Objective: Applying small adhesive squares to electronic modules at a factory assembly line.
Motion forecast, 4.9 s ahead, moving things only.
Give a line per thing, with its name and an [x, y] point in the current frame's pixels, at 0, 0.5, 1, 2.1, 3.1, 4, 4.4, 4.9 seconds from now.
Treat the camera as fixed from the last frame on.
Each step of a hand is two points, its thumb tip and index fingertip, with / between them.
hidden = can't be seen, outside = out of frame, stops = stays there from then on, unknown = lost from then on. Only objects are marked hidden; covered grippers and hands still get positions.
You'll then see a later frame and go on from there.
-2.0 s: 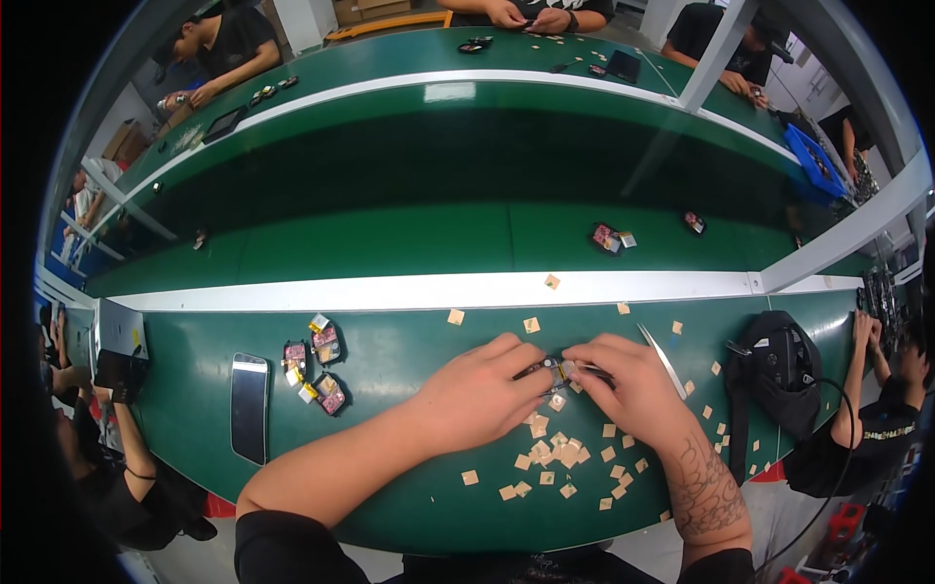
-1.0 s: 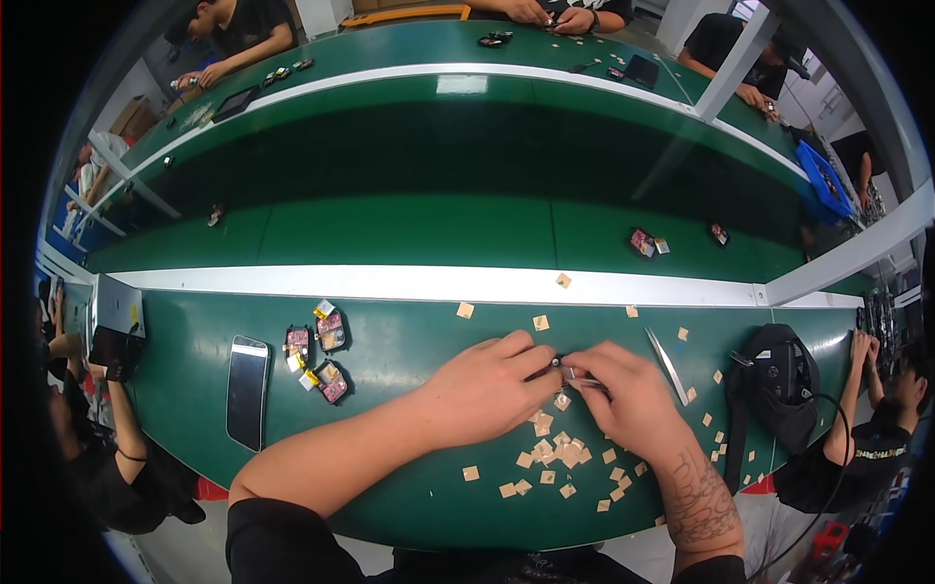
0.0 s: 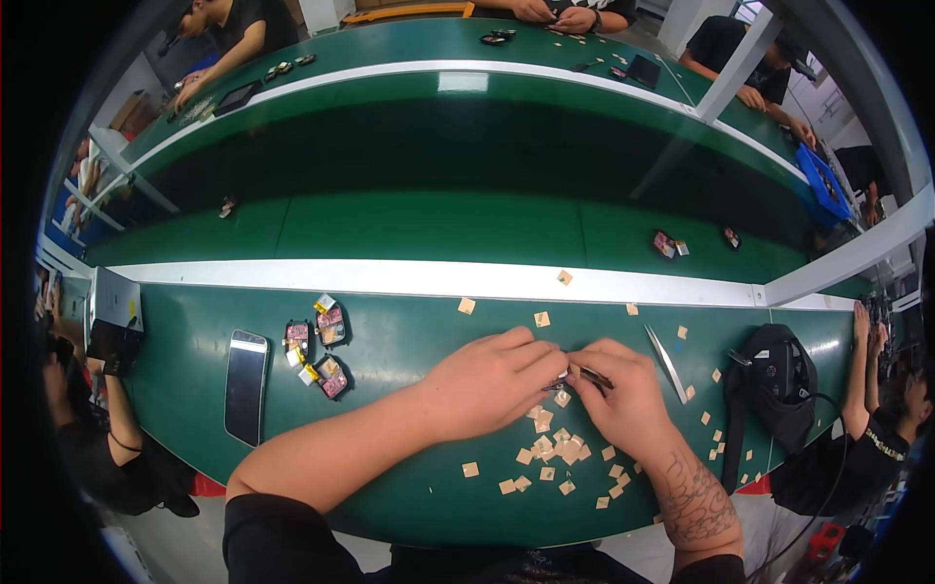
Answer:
black electronic module with battery: [562, 377] [561, 370] [557, 385] [560, 397] [565, 397] stops
thin dark-handled metal tool: [593, 377] [602, 374] [571, 412] hidden hidden [586, 408] [591, 404] [593, 401]
left hand: [544, 394]/[550, 370] [539, 396]/[556, 374] [543, 404]/[562, 372] [545, 415]/[564, 382] [546, 420]/[571, 384] stops
right hand: [571, 377]/[565, 360] [582, 367]/[582, 350] [575, 400]/[579, 392] [625, 387]/[627, 420] [653, 385]/[648, 412] [585, 404]/[587, 397] [582, 410]/[589, 393] [576, 408]/[584, 388]

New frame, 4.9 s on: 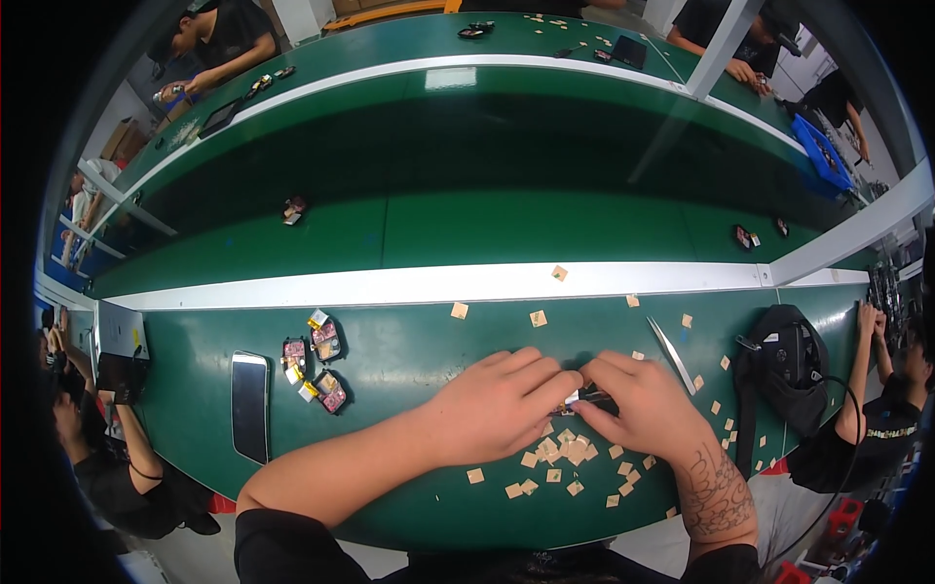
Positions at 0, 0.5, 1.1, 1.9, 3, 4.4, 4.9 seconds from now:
black electronic module with battery: [571, 399] [576, 388] [566, 384] [581, 387] [571, 398] [568, 401] [583, 359]
thin dark-handled metal tool: [598, 399] [599, 392] [600, 395] [591, 426] hidden hidden hidden
left hand: [544, 421]/[573, 386] [548, 413]/[569, 374] [549, 410]/[561, 357] [554, 418]/[578, 378] [552, 423]/[577, 385] [534, 433]/[562, 412] [543, 377]/[576, 352]
right hand: [580, 406]/[588, 386] [582, 396]/[587, 384] [582, 399]/[575, 381] [591, 412]/[594, 401] [639, 392]/[643, 425] [588, 409]/[607, 418] [577, 352]/[575, 346]

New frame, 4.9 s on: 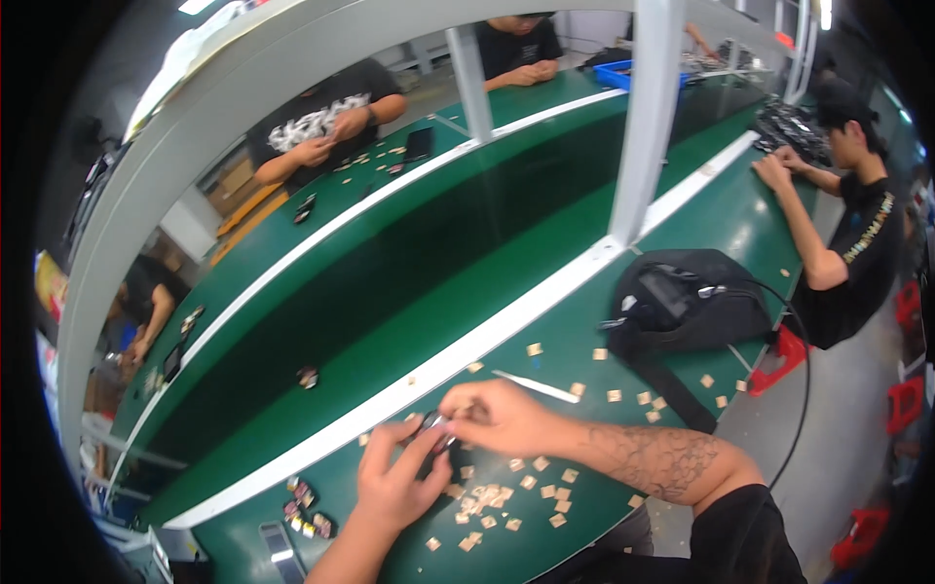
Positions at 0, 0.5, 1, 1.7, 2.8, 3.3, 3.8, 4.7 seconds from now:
black electronic module with battery: [437, 432] [457, 387] [463, 388] [468, 313] [520, 235] stops
black electronic module with battery: [644, 194] [644, 194] [644, 194] [644, 194] hidden hidden [525, 428] [490, 456]
thin dark-handled metal tool: hidden hidden hidden hidden [657, 414] [656, 413] [669, 407] [467, 463]
left hand: [437, 454]/[437, 428] [461, 389]/[456, 370] [463, 383]/[459, 377] [461, 299]/[458, 302] [667, 198]/[667, 181] [695, 191]/[700, 176] [515, 467]/[549, 415] [452, 488]/[428, 432]
right hand: [449, 426]/[450, 422] [470, 383]/[469, 384] [475, 364]/[468, 376] [489, 336]/[492, 321] [651, 410]/[657, 394] [649, 413]/[654, 393] [677, 405]/[667, 403] [490, 468]/[462, 459]

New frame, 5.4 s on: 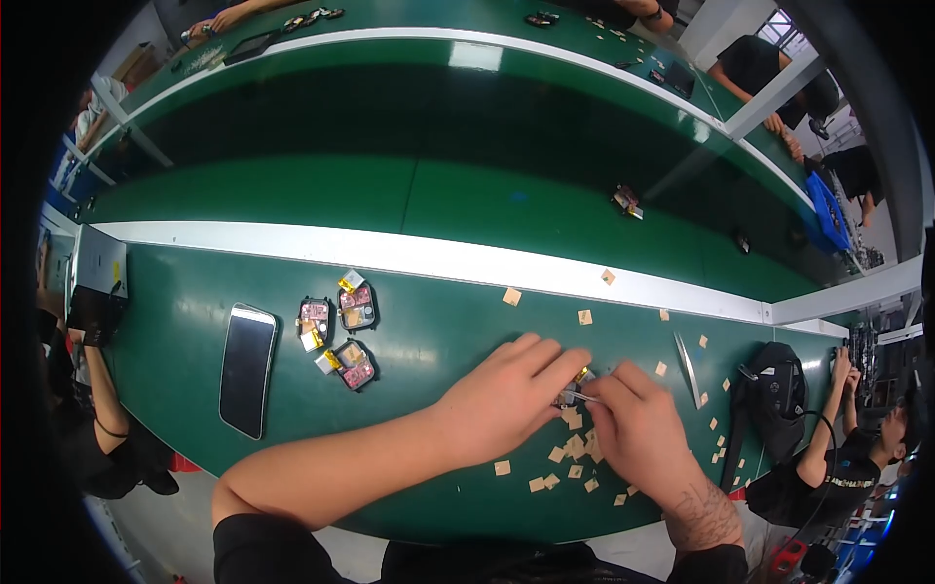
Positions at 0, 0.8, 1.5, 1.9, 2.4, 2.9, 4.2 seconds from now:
thin dark-handled metal tool: [589, 399] [598, 410] [625, 407] [594, 413] [599, 418] [606, 413] [605, 408]
left hand: [554, 414]/[588, 358] [553, 417]/[575, 372] [536, 424]/[559, 403] [532, 421]/[555, 398] [554, 417]/[562, 396] [556, 420]/[564, 398] [557, 419]/[570, 399]

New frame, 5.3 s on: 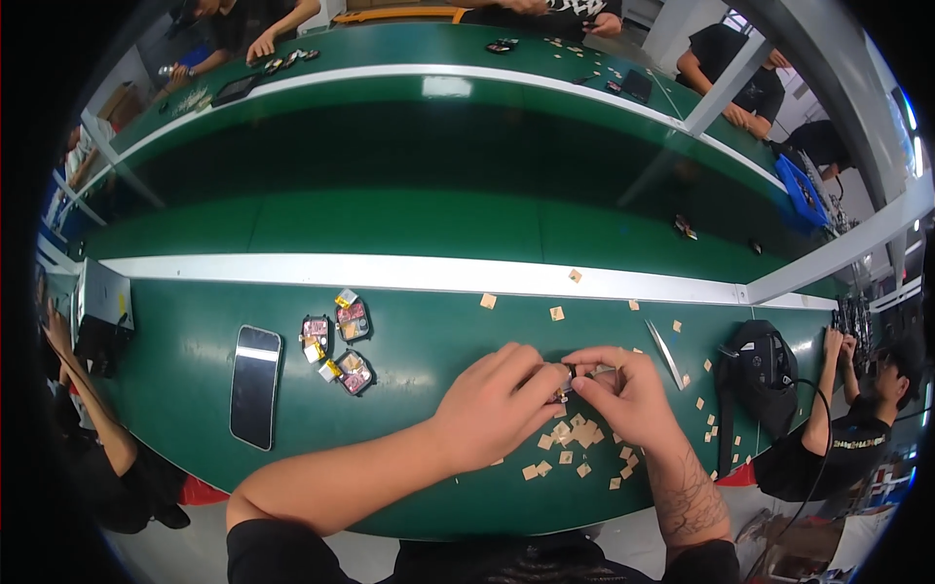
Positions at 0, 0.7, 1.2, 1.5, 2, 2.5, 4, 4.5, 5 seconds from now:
black electronic module with battery: [565, 378] [564, 378] [603, 379] [699, 337] [676, 224] hidden hidden [727, 239] [727, 239]
black electronic module with battery: [685, 226] [685, 226] [685, 226] [685, 226] [685, 226] [684, 216] hidden hidden [511, 382]
thin dark-handled metal tool: [599, 374] hidden hidden hidden hidden hidden hidden hidden [601, 304]
left hand: [552, 412]/[557, 379] [534, 389]/[538, 374] [534, 386]/[541, 371] [605, 329]/[610, 318] [625, 214]/[620, 193] [675, 220]/[699, 212] unknown
right hand: [570, 383]/[567, 360] [562, 381]/[563, 368] [566, 382]/[568, 362] [641, 359]/[653, 327] [655, 412]/[663, 398] [663, 392]/[653, 385] [636, 373]/[647, 366] [643, 371]/[649, 360] [609, 314]/[604, 298]

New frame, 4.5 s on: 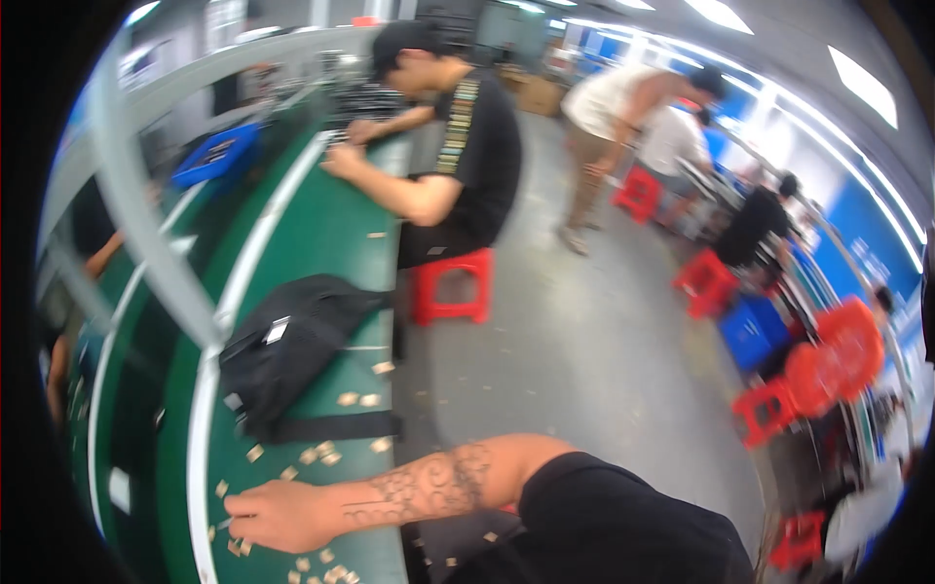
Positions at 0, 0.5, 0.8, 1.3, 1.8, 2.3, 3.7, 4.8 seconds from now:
black electronic module with battery: [159, 419] [159, 419] [159, 419] [159, 419] [159, 419] [159, 419] [190, 329] [189, 324]
thin dark-handled metal tool: hidden [217, 572] [195, 525] [269, 575] outside outside hidden hidden
right hand: [264, 542]/[254, 533] [224, 565]/[212, 569] [206, 526]/[194, 527] [278, 582]/[270, 581] outside outside [187, 341]/[189, 328] [192, 338]/[197, 326]

